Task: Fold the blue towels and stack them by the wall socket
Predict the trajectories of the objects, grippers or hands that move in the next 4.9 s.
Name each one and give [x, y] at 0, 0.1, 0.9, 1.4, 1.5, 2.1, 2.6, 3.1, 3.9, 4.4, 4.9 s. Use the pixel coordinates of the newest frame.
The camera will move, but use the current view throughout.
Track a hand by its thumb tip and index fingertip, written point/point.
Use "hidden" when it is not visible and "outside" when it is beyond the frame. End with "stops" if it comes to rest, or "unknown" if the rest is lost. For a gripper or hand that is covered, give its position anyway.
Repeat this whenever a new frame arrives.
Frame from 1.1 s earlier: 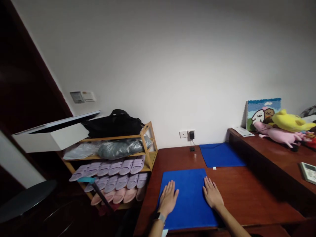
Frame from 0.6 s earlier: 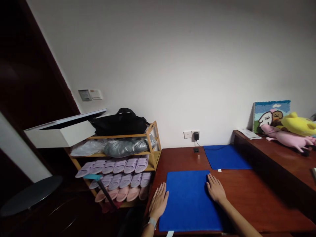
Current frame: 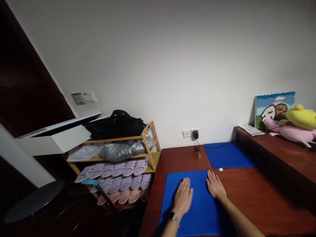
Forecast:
blue towel with white tag: [228, 155] [228, 155] [228, 155] [228, 155] [228, 155] [228, 155] [228, 155] [228, 155] [228, 155] [228, 159] [241, 187]
left hand: [192, 190]/[190, 179] [202, 189]/[199, 179] [168, 188]/[166, 181] [182, 182]/[181, 174] [197, 181]/[195, 173] [171, 180]/[167, 174] [168, 193]/[168, 185] [166, 191]/[167, 183] [159, 195]/[158, 186] [161, 194]/[159, 186] [164, 198]/[164, 189]
right hand: [207, 179]/[208, 172] [208, 180]/[208, 172] [208, 179]/[208, 171] [206, 178]/[208, 171] [207, 178]/[208, 171] [207, 178]/[208, 171] [207, 179]/[208, 171] [213, 211]/[211, 199] [217, 176]/[214, 169] [218, 176]/[218, 169] [226, 212]/[225, 199]

